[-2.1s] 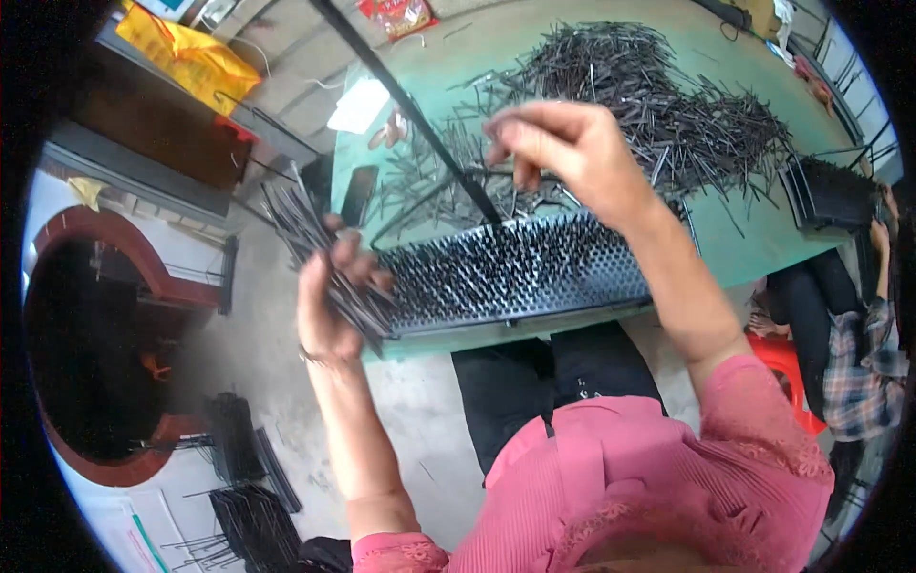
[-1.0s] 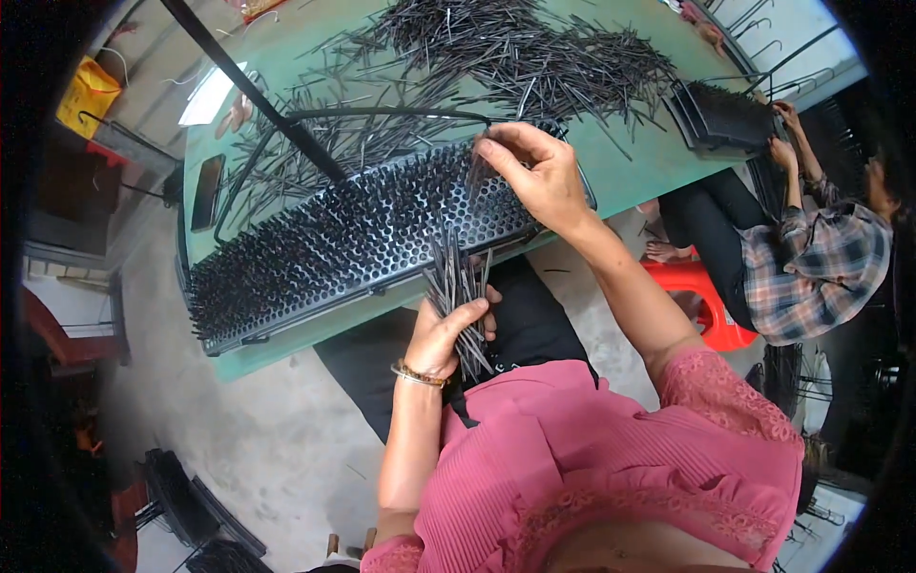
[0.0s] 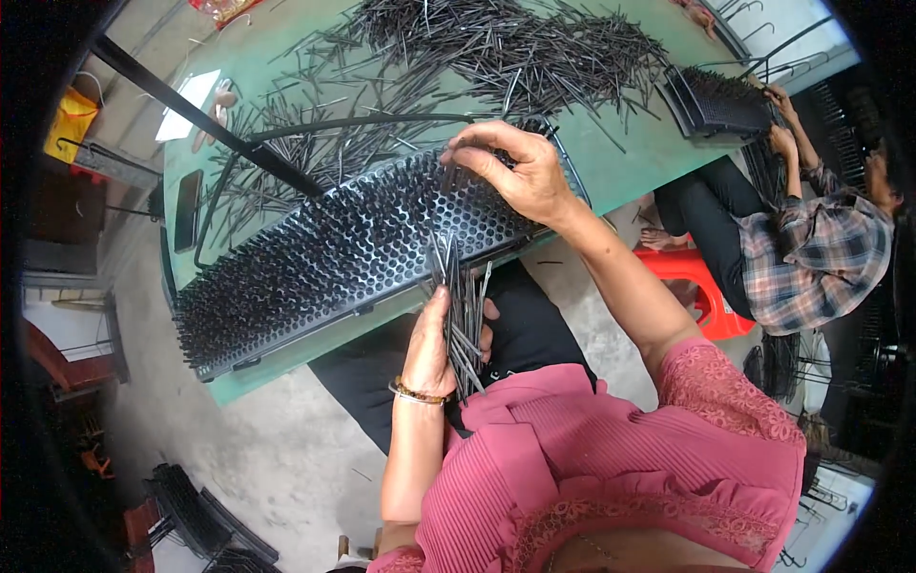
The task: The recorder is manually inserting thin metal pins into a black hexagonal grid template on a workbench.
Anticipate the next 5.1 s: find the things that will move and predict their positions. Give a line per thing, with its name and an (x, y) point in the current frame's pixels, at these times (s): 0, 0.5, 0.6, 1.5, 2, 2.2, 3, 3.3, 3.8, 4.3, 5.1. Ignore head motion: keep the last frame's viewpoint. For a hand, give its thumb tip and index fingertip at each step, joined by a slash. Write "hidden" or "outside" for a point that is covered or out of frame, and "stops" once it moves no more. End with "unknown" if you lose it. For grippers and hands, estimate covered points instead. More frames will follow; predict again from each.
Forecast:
left hand: (436, 285)/(475, 277) (462, 303)/(474, 280) (463, 305)/(473, 281) (471, 305)/(483, 306) (481, 305)/(492, 307) (483, 306)/(488, 298) (497, 339)/(495, 295) (475, 313)/(491, 298) (475, 319)/(480, 294) (488, 316)/(485, 296) (484, 314)/(487, 304)
right hand: (466, 156)/(457, 146) (471, 160)/(460, 150) (474, 161)/(465, 152) (457, 181)/(450, 165) (460, 187)/(449, 164) (460, 193)/(451, 176) (467, 231)/(463, 235) (465, 167)/(461, 158) (453, 172)/(453, 159) (445, 192)/(444, 165) (440, 202)/(425, 180)

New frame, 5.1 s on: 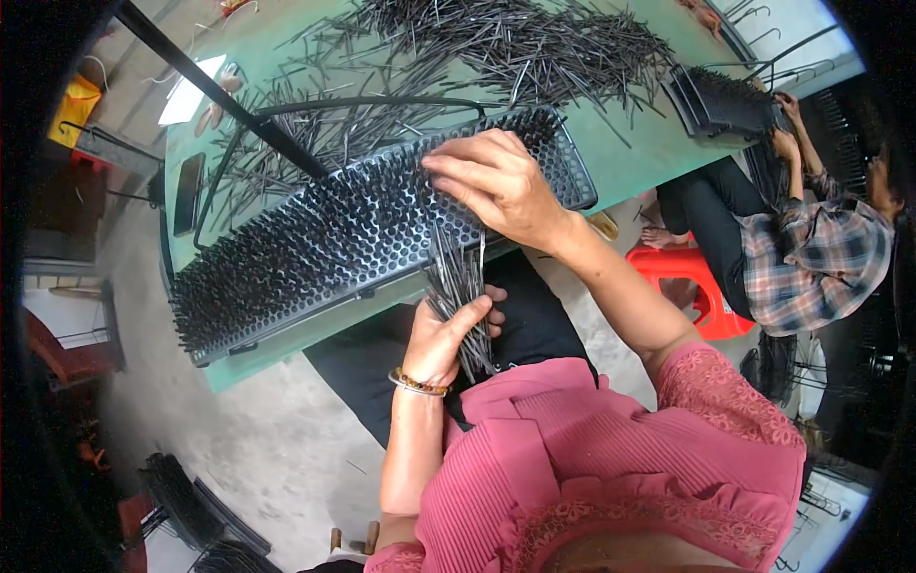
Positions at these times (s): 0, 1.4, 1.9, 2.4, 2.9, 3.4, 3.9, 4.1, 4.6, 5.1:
bundle of thin dark metal pins: (461, 299) (457, 303) (481, 291) stops
left hand: (488, 300)/(491, 291) (482, 309)/(486, 284) (503, 288)/(509, 260) (508, 291)/(508, 265) (507, 291)/(505, 268) (494, 278)/(501, 273) (497, 279)/(505, 270) stops
right hand: (448, 185)/(434, 161) (474, 257)/(491, 271) (528, 137)/(520, 133) (505, 138)/(502, 127) (502, 152)/(504, 136) (494, 166)/(483, 144) (500, 162)/(492, 146) (501, 163)/(493, 145) (520, 149)/(513, 132) (525, 140)/(521, 126)

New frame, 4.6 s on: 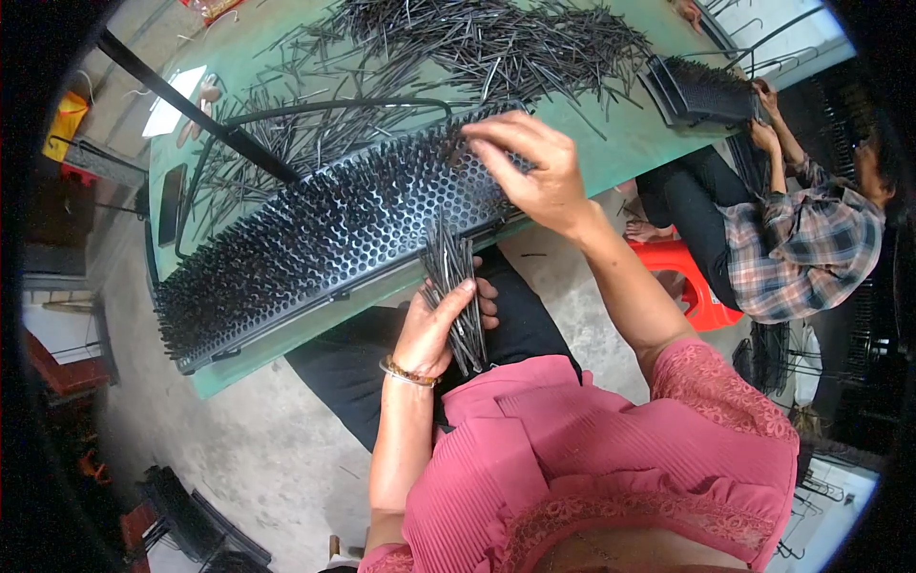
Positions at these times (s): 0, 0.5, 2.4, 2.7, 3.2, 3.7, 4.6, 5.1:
bundle of thin dark metal pins: (454, 289) (457, 287) (459, 296) (458, 296) (457, 297) (466, 305) stops
left hand: (470, 281)/(475, 264) (471, 277)/(478, 264) (484, 291)/(484, 272) (481, 290)/(482, 271) (474, 284)/(482, 263) (490, 310)/(491, 295) (488, 300)/(488, 270) (486, 299)/(487, 272)
right hand: (483, 145)/(474, 128) (490, 136)/(484, 122) (447, 156)/(441, 140) (444, 165)/(439, 151) (449, 170)/(443, 150) (455, 227)/(444, 232) (488, 129)/(490, 116) (488, 150)/(492, 136)

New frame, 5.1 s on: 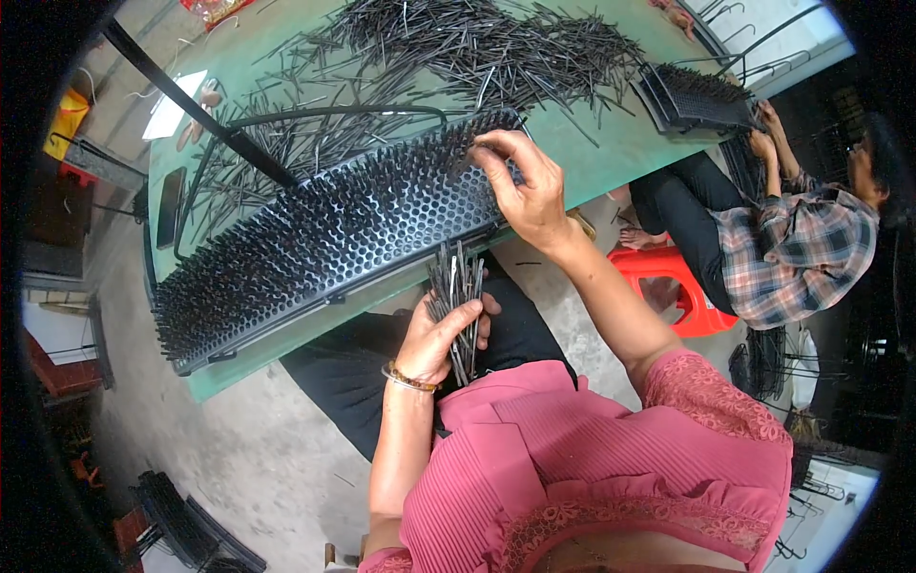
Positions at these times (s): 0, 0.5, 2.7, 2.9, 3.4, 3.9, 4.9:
bundle of thin dark metal pins: (458, 307) (456, 308) (453, 295) (465, 291) stops
left hand: (480, 302)/(481, 276) (478, 305)/(479, 279) (477, 286)/(479, 268) (488, 283)/(489, 270) (494, 272)/(497, 256) (487, 271)/(492, 259) (487, 274)/(490, 260)
right hand: (481, 155)/(485, 142) (477, 150)/(468, 136) (462, 244)/(465, 248) (476, 219)/(471, 223) (502, 151)/(491, 144) (486, 126)/(480, 113) (486, 159)/(483, 141)

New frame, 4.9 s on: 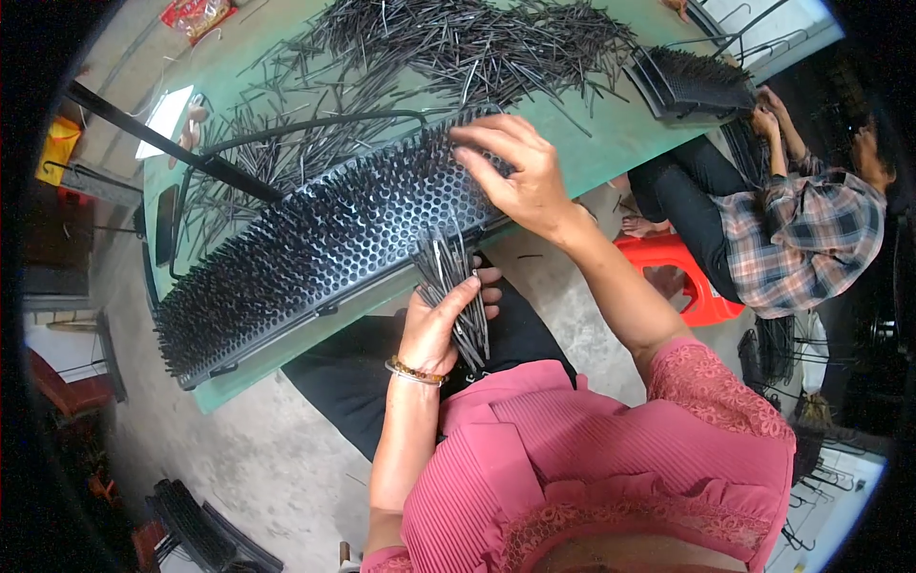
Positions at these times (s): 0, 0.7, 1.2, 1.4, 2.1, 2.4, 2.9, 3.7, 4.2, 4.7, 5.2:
right hand: (465, 161)/(460, 142) (505, 112)/(503, 116) (499, 105)/(500, 98) (494, 110)/(493, 101) (484, 135)/(481, 126) (468, 138)/(466, 126) (480, 134)/(480, 122) (476, 142)/(473, 120) (471, 234)/(470, 233) (474, 222)/(466, 222) (508, 145)/(495, 138)

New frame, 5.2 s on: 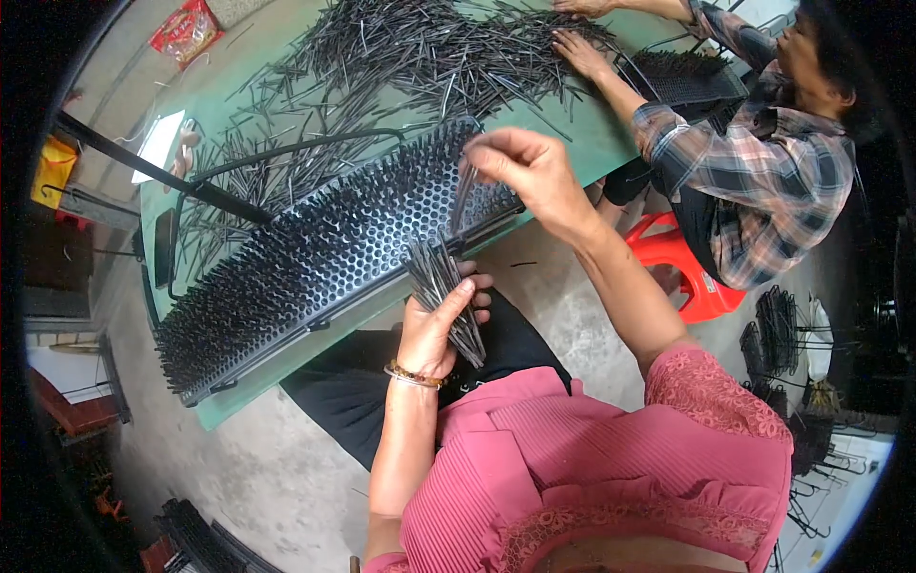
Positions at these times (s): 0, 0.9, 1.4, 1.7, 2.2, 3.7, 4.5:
right hand: (477, 155)/(466, 150) (442, 135)/(436, 127) (434, 154)/(426, 143) (438, 152)/(429, 142) (432, 166)/(423, 151) (458, 153)/(455, 139) (450, 146)/(458, 135)

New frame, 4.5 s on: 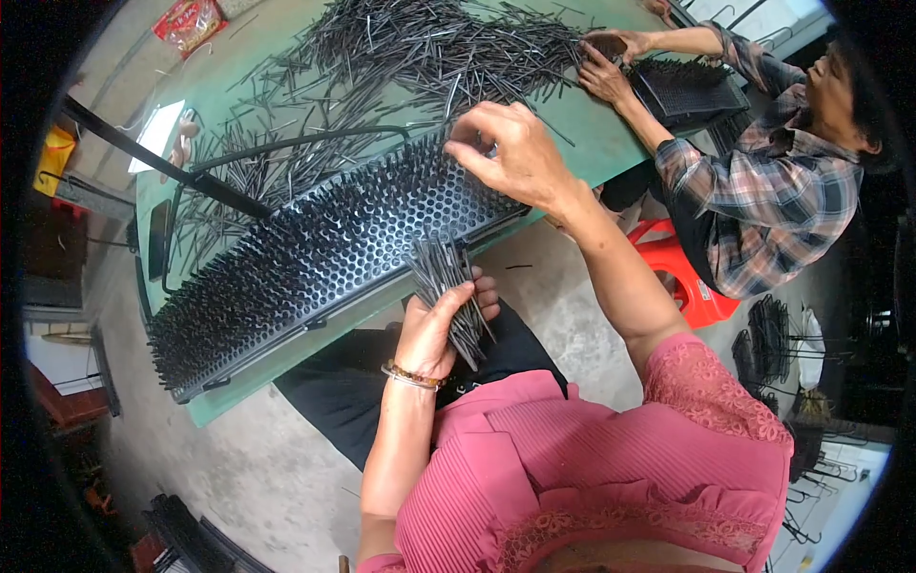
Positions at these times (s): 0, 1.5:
right hand: (458, 147)/(466, 136) (489, 130)/(492, 108)

